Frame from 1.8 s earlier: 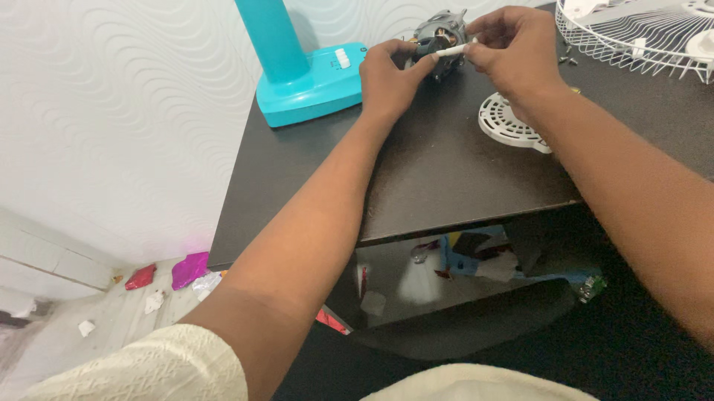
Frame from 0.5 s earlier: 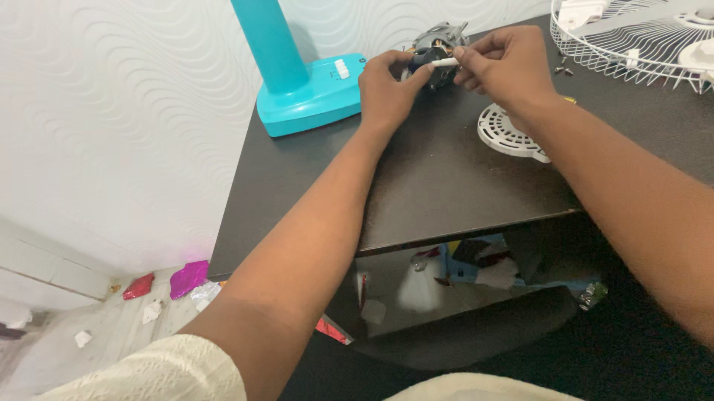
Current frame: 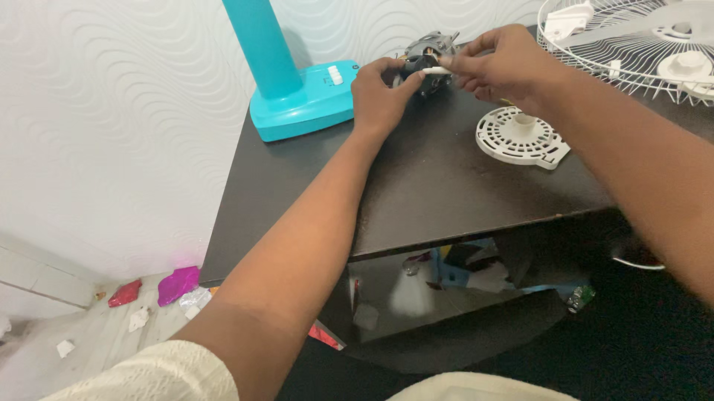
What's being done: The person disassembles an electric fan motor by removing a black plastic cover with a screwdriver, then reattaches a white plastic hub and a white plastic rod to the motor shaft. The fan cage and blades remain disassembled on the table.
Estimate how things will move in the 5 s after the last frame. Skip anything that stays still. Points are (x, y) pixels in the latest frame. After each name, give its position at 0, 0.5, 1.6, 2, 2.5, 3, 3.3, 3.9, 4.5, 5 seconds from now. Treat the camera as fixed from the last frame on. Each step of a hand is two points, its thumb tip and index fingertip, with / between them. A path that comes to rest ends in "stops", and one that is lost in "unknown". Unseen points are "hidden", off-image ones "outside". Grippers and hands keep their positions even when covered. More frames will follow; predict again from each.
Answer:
right hand: (448, 64)/(459, 62) (456, 62)/(458, 66) (451, 79)/(451, 64) (452, 60)/(458, 54) (453, 60)/(459, 56) (451, 61)/(458, 59) (447, 66)/(459, 52) (453, 62)/(460, 60) (451, 67)/(458, 56) (447, 66)/(456, 55)

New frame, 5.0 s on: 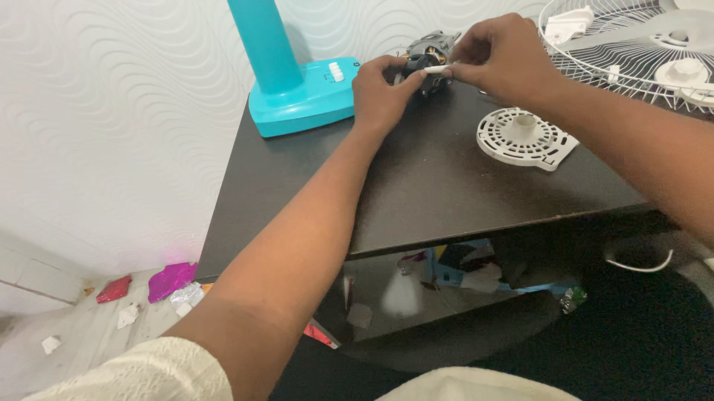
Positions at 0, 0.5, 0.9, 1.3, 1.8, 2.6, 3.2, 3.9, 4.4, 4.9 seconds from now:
right hand: (448, 70)/(457, 60) (447, 75)/(454, 63) (453, 71)/(461, 65) (450, 64)/(458, 68) (449, 72)/(455, 63) (446, 80)/(452, 66) (450, 67)/(453, 72) (448, 60)/(455, 79) stops

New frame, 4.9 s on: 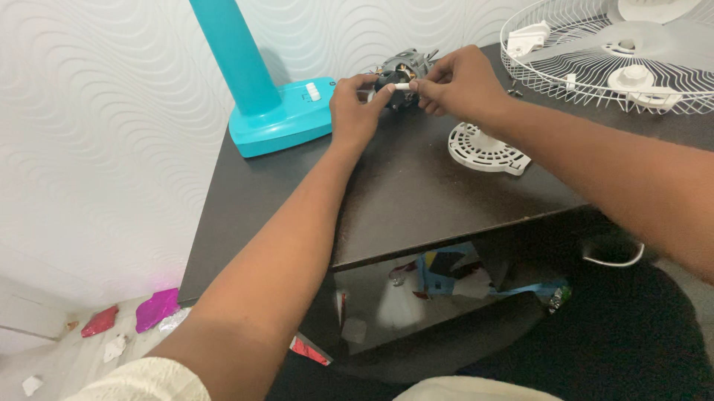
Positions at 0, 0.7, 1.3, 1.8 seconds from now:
left hand: (392, 87)/(374, 79) (393, 89)/(376, 81) (388, 89)/(376, 77) (375, 61)/(362, 48)

